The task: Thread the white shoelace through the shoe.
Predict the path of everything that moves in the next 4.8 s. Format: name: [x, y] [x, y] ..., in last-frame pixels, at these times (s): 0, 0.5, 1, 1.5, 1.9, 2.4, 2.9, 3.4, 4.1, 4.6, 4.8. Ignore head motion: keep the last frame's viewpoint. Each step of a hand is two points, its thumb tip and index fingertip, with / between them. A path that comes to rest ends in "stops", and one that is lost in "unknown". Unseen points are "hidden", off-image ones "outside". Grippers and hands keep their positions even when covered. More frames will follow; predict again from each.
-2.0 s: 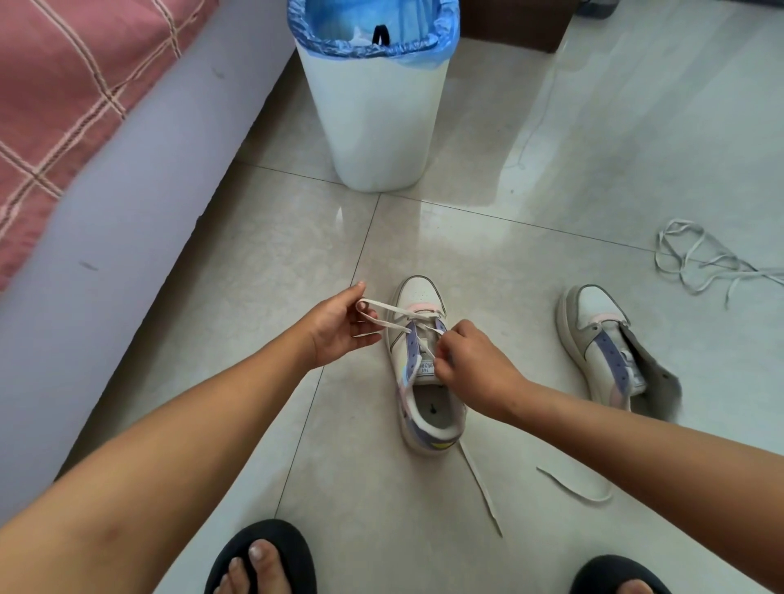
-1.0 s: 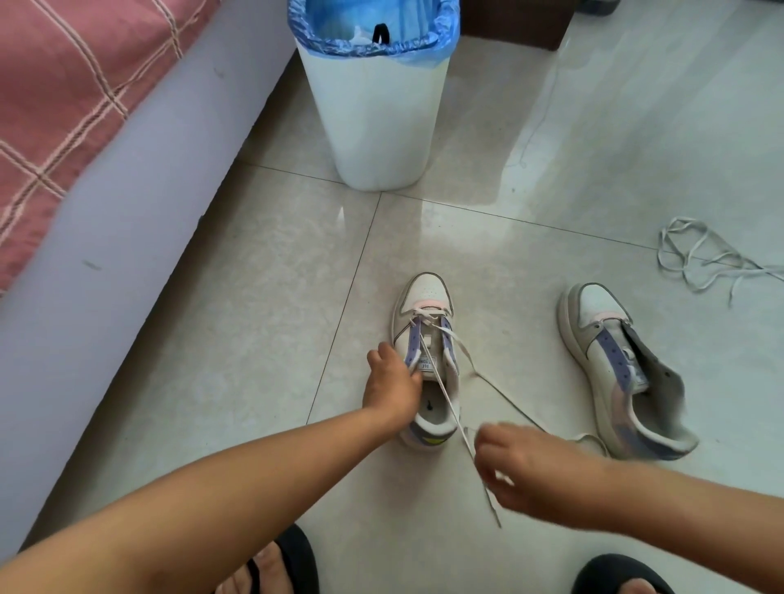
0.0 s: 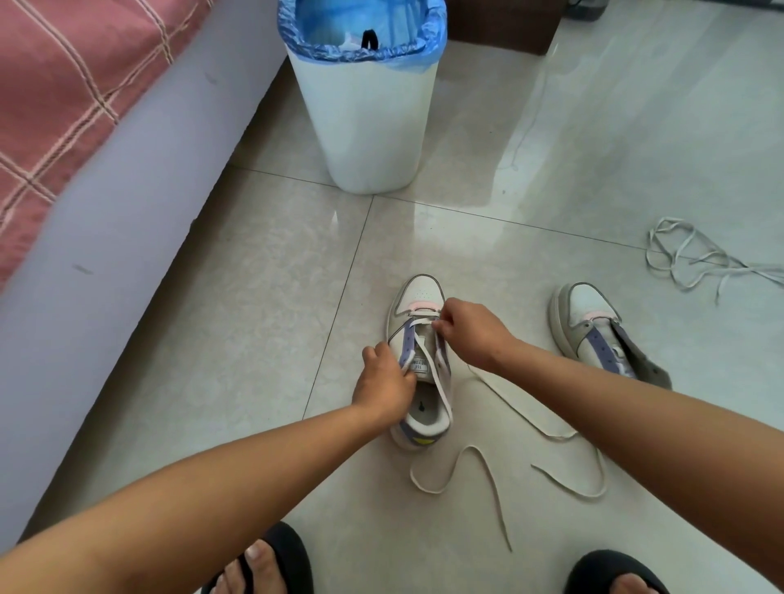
white and purple sneaker: [420, 361] [400, 355] stops
white shoelace: [437, 331] [432, 318] [445, 308] [467, 297] [463, 288] [454, 272] [446, 260] [462, 285] [417, 315] [424, 312] [424, 313]
left hand: [410, 366]/[391, 352] [389, 352]/[372, 335] [434, 292]/[438, 296] [467, 279]/[464, 298] [457, 275]/[456, 296] [410, 270]/[408, 294] [389, 254]/[392, 274] [447, 238]/[444, 260] [393, 310]/[394, 312] [409, 317]/[409, 315] [409, 317]/[409, 313]
right hand: [435, 319]/[444, 327] [448, 305]/[457, 331] [458, 294]/[459, 318] [475, 299]/[476, 290] [485, 288]/[481, 291] [602, 248]/[585, 245] [663, 255]/[654, 256] [537, 331]/[540, 333] [433, 315]/[444, 305] stops

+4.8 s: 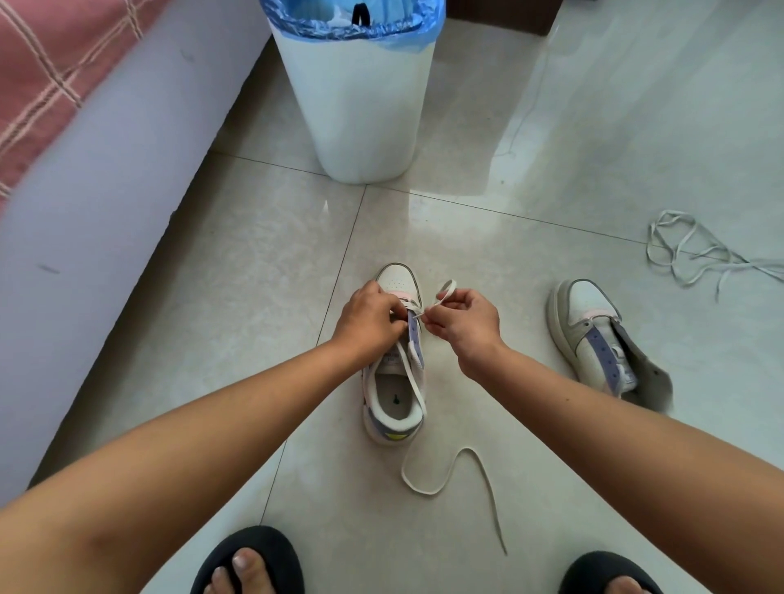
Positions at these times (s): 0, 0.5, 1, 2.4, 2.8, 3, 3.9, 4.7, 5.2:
left hand: [404, 315]/[404, 310] [405, 317]/[404, 310] [393, 318]/[390, 325] [380, 324]/[373, 329] [376, 322]/[372, 327] [377, 322]/[372, 327] [377, 322]/[372, 328] [384, 319]/[369, 320] [380, 319]/[373, 316]
right hand: [427, 312]/[438, 298] [412, 317]/[422, 306] [403, 337]/[430, 326] [442, 284]/[441, 289] [443, 289]/[440, 300] [449, 283]/[441, 293] [426, 303]/[427, 319] [434, 321]/[431, 329] [458, 305]/[448, 306]

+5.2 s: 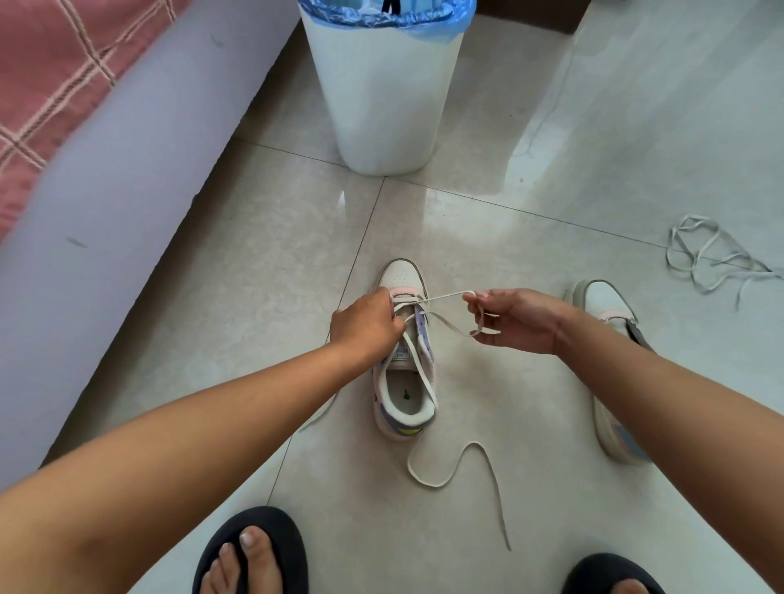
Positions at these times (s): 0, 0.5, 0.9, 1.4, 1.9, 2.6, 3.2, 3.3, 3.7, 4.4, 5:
white and purple sneaker: [403, 349] [407, 350] [407, 360] [422, 350] stops
white shoelace: [424, 309] [434, 311] [425, 322] [413, 331] [407, 338] [428, 317] [416, 323] [417, 319] [406, 319] [401, 292] [406, 300]
left hand: [395, 310]/[387, 307] [413, 317]/[392, 310] [405, 325]/[396, 331] [330, 379]/[325, 383] [285, 447]/[286, 445] [411, 316]/[411, 310] [401, 330]/[394, 342] [404, 310]/[397, 336] [397, 332]/[386, 326] [389, 286]/[398, 312] [263, 345]/[261, 366]
right hand: [473, 299]/[464, 300] [490, 255]/[496, 277] [484, 300]/[483, 307] [445, 344]/[461, 344] [448, 339]/[445, 316] [437, 339]/[441, 312] [442, 336]/[436, 300] [443, 338]/[438, 304] [419, 312]/[426, 327] [417, 286]/[421, 303] [477, 286]/[480, 288]

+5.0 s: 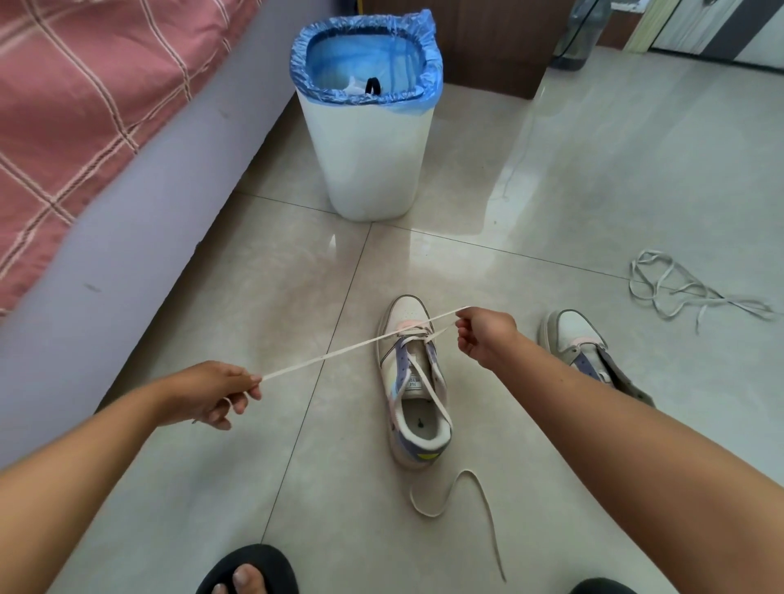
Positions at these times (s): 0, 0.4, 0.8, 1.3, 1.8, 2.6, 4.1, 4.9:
white shoelace: [392, 333] [381, 334] [398, 351] [398, 347] [401, 349] [422, 388] [418, 395] [419, 384]
left hand: [258, 380]/[256, 400] [270, 410]/[277, 424] [367, 340]/[369, 347] [394, 350]/[389, 345] [400, 349]/[401, 352] [396, 379]/[373, 367] [400, 375]/[376, 368] [400, 380]/[379, 368]
right hand: [457, 318]/[459, 319] [393, 298]/[391, 305] [423, 333]/[419, 335] [410, 355]/[406, 351] [407, 353]/[406, 354] [627, 590]/[591, 546] [469, 489]/[454, 492] [431, 397]/[444, 408]

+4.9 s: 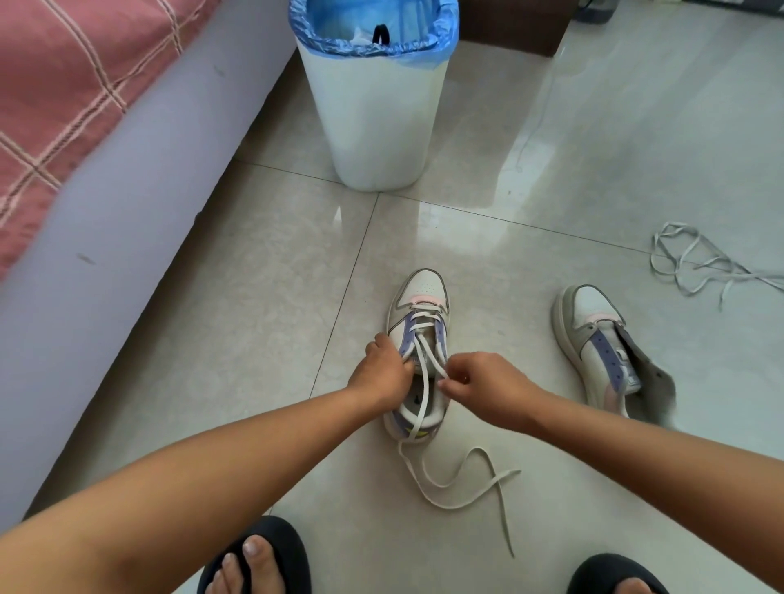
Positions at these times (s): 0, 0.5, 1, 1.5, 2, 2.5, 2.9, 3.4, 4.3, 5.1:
white shoelace: [429, 361] [451, 332] [523, 321] [457, 252] [414, 240] [409, 238] [481, 283] [435, 328] [439, 324] [418, 334]
left hand: [409, 357]/[387, 344] [417, 365]/[387, 339] [542, 291]/[530, 323] [447, 235]/[444, 259] [402, 224]/[398, 243] [402, 225]/[398, 244] [502, 230]/[490, 259] [422, 321]/[421, 322] [429, 328]/[421, 327] [221, 445]/[224, 427]
right hand: [442, 374]/[455, 386] [507, 348]/[504, 343] [541, 303]/[527, 295] [584, 287]/[566, 295] [598, 304]/[585, 298] [636, 297]/[636, 312] [527, 354]/[531, 357] [448, 329]/[470, 321] [437, 331]/[442, 329] [423, 361]/[428, 361]

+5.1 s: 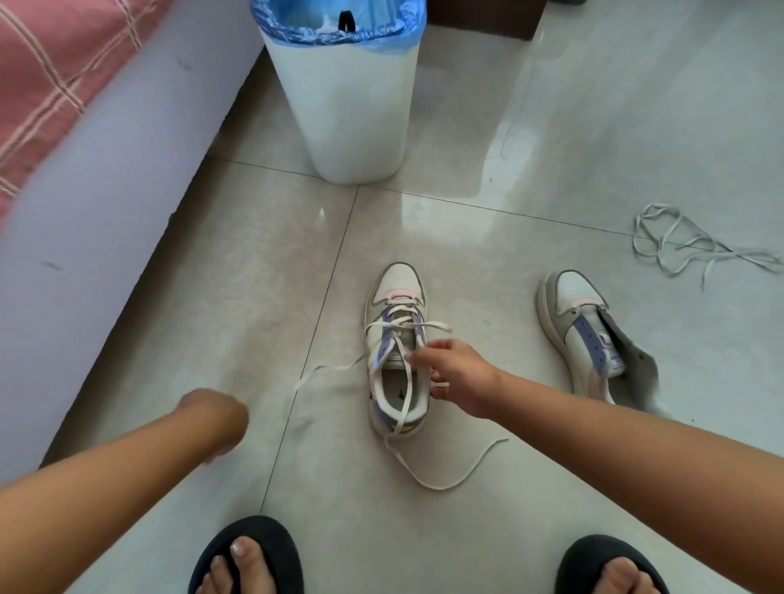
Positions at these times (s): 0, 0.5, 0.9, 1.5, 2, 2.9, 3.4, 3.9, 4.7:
white shoelace: [403, 327] [414, 320] [410, 321] [404, 327] [393, 332] [371, 317] [381, 257] [443, 245] [461, 328]
left hand: [206, 448]/[209, 429] [400, 320]/[390, 306] [393, 325]/[386, 332] [391, 325]/[378, 344] [259, 381]/[259, 379] [352, 286]/[341, 307] [353, 260]/[344, 277] [318, 232]/[318, 265] [435, 378]/[413, 385]
right hand: [406, 355]/[412, 353] [444, 303]/[442, 307] [439, 305]/[438, 309] [421, 346]/[440, 336] [426, 342]/[440, 336] [389, 329]/[373, 288] [357, 229]/[361, 272] [503, 238]/[507, 257] [532, 300]/[542, 315]

